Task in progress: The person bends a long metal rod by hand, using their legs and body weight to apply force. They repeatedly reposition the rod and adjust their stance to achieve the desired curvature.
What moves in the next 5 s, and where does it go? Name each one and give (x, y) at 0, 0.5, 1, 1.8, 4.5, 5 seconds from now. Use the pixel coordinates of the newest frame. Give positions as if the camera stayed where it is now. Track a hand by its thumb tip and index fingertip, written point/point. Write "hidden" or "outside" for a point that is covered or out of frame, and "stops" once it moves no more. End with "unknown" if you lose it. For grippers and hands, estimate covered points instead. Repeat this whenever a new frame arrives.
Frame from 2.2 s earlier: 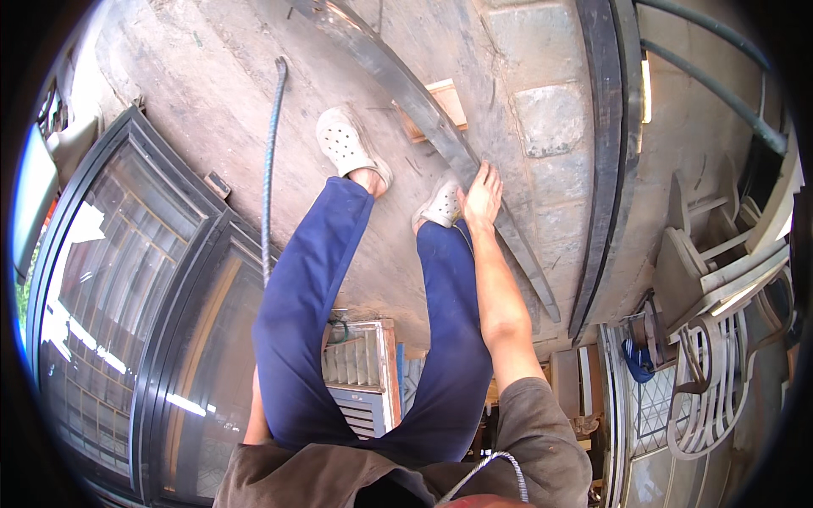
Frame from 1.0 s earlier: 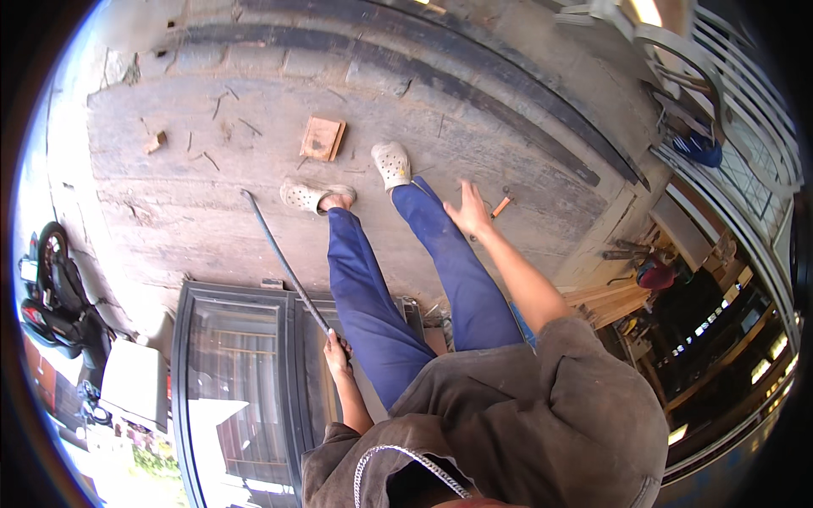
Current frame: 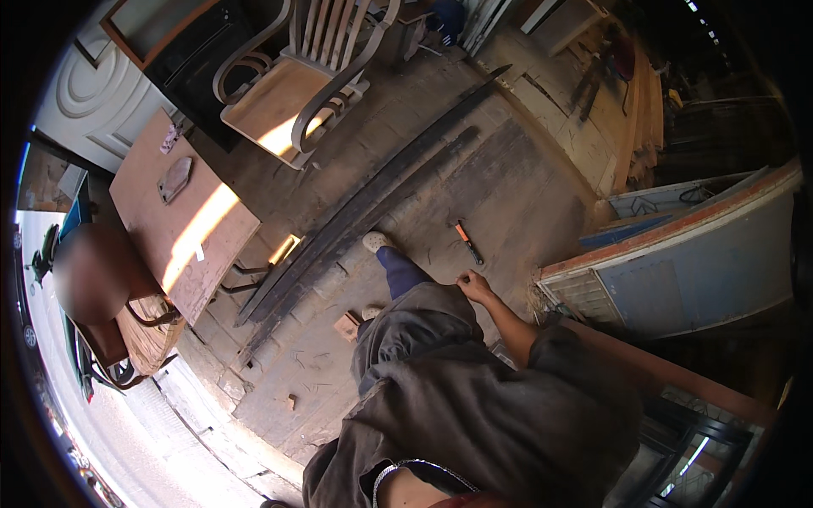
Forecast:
metal rod crowbar: (370, 367) (331, 355) (362, 328) (399, 385) (376, 406) (376, 406)
left hand: (350, 370)/(358, 381) (345, 323)/(346, 334) (380, 360)/(383, 365) (425, 379)/(436, 377) unknown
right hand: (454, 280)/(460, 279) (458, 311)/(464, 306) (429, 206)/(435, 206) (344, 232)/(348, 224) unknown

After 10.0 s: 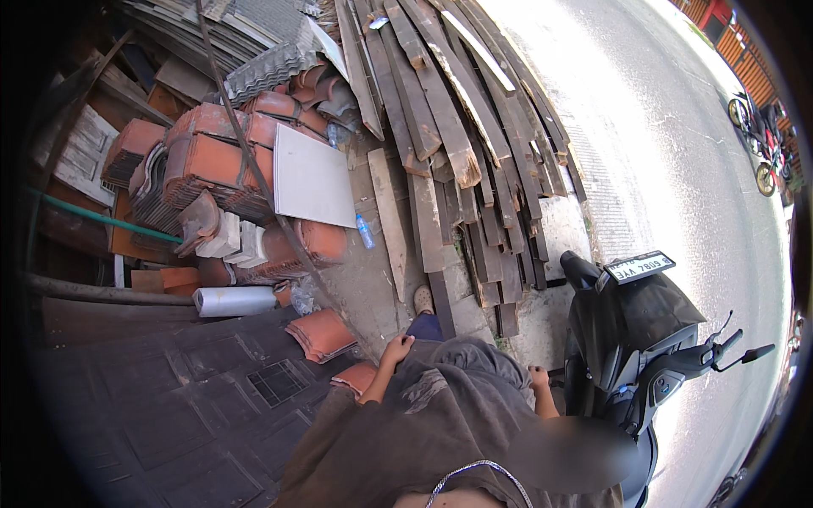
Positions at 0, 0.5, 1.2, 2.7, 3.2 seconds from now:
left hand: (409, 338)/(403, 339) (360, 291)/(363, 297) (449, 318)/(444, 322) (422, 263)/(422, 270) (420, 270)/(421, 278)
right hand: (527, 366)/(528, 372) (498, 293)/(500, 296) (546, 353)/(545, 356) (551, 276)/(552, 283) (561, 293)/(560, 301)

